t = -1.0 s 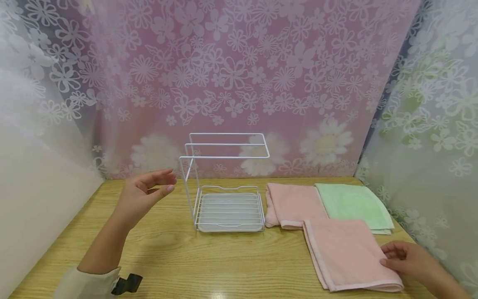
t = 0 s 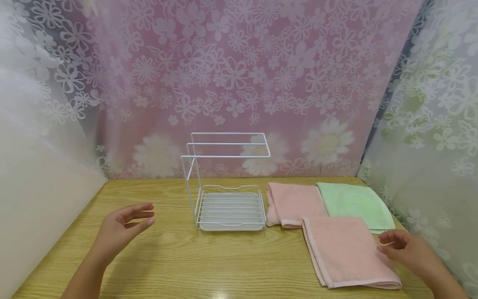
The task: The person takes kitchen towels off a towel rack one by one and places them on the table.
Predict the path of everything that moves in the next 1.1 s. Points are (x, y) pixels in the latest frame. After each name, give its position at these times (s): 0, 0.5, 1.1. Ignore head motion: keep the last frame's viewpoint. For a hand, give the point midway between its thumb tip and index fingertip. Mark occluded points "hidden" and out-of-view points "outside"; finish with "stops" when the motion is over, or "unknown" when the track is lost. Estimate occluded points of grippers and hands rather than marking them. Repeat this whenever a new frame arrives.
left hand: (159, 211) (152, 213) (148, 209)
right hand: (381, 241) (364, 224) (355, 214)

